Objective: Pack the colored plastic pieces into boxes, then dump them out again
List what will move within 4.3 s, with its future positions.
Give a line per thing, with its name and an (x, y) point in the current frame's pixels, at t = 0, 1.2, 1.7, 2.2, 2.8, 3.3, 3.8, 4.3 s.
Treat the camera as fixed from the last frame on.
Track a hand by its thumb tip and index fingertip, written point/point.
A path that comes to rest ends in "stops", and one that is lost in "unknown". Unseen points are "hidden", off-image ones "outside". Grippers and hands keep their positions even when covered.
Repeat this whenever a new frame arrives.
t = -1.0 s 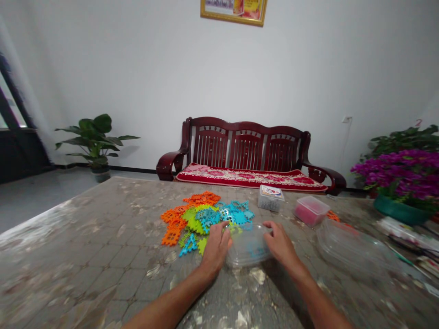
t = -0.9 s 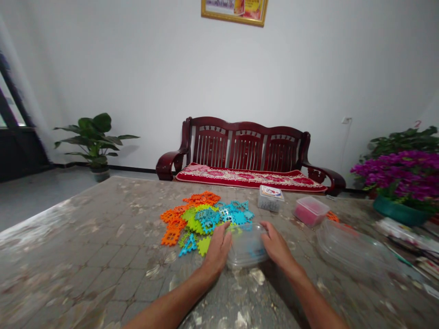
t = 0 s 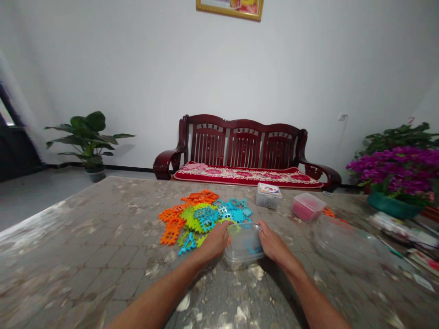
large clear plastic container: (243, 249) (352, 243) (352, 242) (366, 241) stops
clear plastic lid: (244, 240) (356, 232) (356, 231) (372, 230) stops
left hand: (227, 232)/(234, 224) (230, 239)/(235, 240) (230, 240)/(234, 242) (230, 242)/(235, 245) (226, 232)/(233, 231) (216, 200)/(216, 193) (206, 208)/(207, 202) (210, 247)/(218, 226)
right hand: (260, 229)/(254, 223) (367, 240)/(356, 233) (358, 242)/(345, 227) (301, 243)/(299, 233) (274, 240)/(271, 227) (225, 225)/(226, 210) (269, 202)/(265, 188) (269, 198)/(265, 194)

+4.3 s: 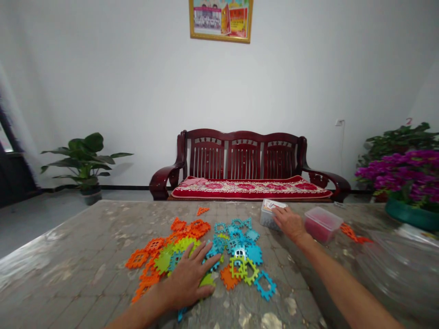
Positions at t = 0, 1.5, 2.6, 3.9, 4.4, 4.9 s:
small hinged box with white label: (273, 215) (238, 253) (237, 254) (233, 246) (221, 230) (220, 227)
pile of orange, green and blue pieces: (199, 254) (179, 277) stops
bunch of gray plastic pieces: (269, 219) (239, 265) (236, 267) (228, 264) (219, 246) (227, 243)
left hand: (212, 287)/(220, 256) (234, 255)/(222, 220) (232, 246)/(220, 231) (223, 241)/(220, 231) (218, 225)/(204, 214) (217, 236)/(214, 210)
right hand: (276, 216)/(271, 212) (245, 257)/(240, 231) (246, 243)/(238, 242) (239, 195)/(235, 195) (247, 203)/(244, 199) (256, 235)/(253, 230)

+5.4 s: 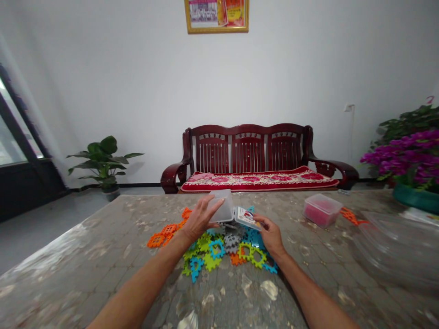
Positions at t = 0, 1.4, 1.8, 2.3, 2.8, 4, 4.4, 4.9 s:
small hinged box with white label: (224, 208) (287, 230) (291, 232) (282, 219) (281, 198) (288, 195) (286, 195) (292, 196)
bunch of gray plastic pieces: (233, 239) (233, 239) (233, 239) (223, 218) stops
left hand: (218, 224)/(222, 201) (278, 227)/(269, 217) (275, 248)/(268, 225) (234, 234)/(232, 219) (227, 237)/(230, 223) stops
right hand: (254, 221)/(252, 219) (294, 212)/(288, 207) (308, 203)/(312, 191) (284, 230)/(284, 233) (279, 202)/(278, 198) (298, 192)/(302, 187) (291, 195)/(290, 191) (301, 193)/(301, 189)

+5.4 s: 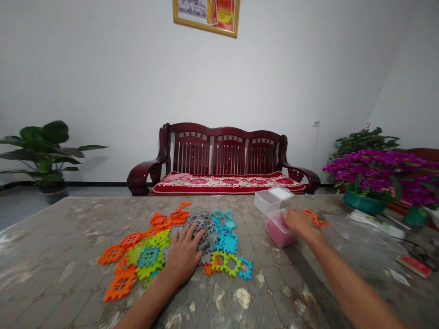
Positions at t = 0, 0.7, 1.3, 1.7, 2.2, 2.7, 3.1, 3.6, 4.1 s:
small clear hinged box: (282, 228) (264, 243) (261, 239) (263, 233) (263, 228) (264, 232) (264, 229) (265, 230) (270, 234)
bunch of gray plastic pieces: (200, 227) (192, 235) stops
bunch of red plastic pieces: (280, 233) (261, 245) (258, 244) (261, 235) (262, 232) (261, 234) (259, 234) (258, 235) (263, 237)
left hand: (194, 247)/(204, 231) (226, 265)/(233, 226) (253, 231)/(258, 223) (254, 219)/(258, 216) (255, 225)/(257, 213) (255, 219)/(256, 213) (252, 221)/(257, 215) (251, 226)/(255, 215) (254, 236)/(256, 223)
right hand: (283, 213)/(287, 215) (268, 244)/(261, 225) (263, 235)/(255, 223) (267, 222)/(259, 217) (267, 218)/(256, 213) (265, 218)/(257, 214) (259, 218)/(257, 219) (260, 221)/(258, 220) (275, 240)/(260, 219)

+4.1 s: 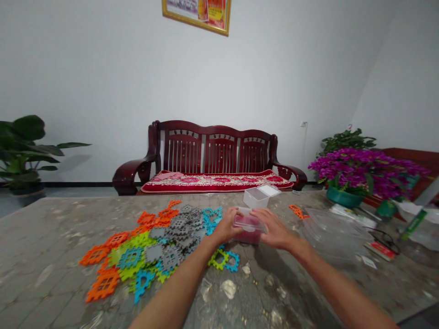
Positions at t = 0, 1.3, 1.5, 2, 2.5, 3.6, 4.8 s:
small clear hinged box: (248, 226) (222, 204) (217, 211) (214, 210) (215, 201) (249, 208) (280, 212)
bunch of red plastic pieces: (248, 231) (219, 227) (216, 222) (208, 221) (208, 232) (208, 232) (215, 232)
left hand: (242, 231)/(244, 219) (223, 215)/(217, 193) (216, 223)/(211, 199) (213, 222)/(213, 202) (214, 211)/(210, 190) (230, 199)/(231, 201) (148, 268)/(147, 240)
right hand: (262, 234)/(248, 215) (246, 202)/(245, 201) (240, 227)/(236, 222) (237, 241)/(233, 233) (241, 225)/(236, 218) (251, 226)/(252, 231) (219, 237)/(224, 211)

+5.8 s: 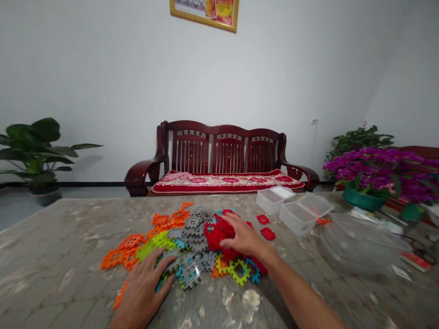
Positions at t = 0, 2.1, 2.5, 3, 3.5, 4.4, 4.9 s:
small clear hinged box: (300, 215) (313, 218) (315, 219) (306, 212) (309, 214) stops
bunch of red plastic pieces: (223, 236) (231, 239) (231, 239) (231, 239) (231, 239) (230, 239) (224, 248)
right hand: (221, 244)/(220, 217) (275, 204)/(276, 204) (291, 217)/(293, 203) (294, 218)/(291, 209) (281, 215)/(273, 205) (239, 228)/(240, 220) (218, 228)/(216, 219)

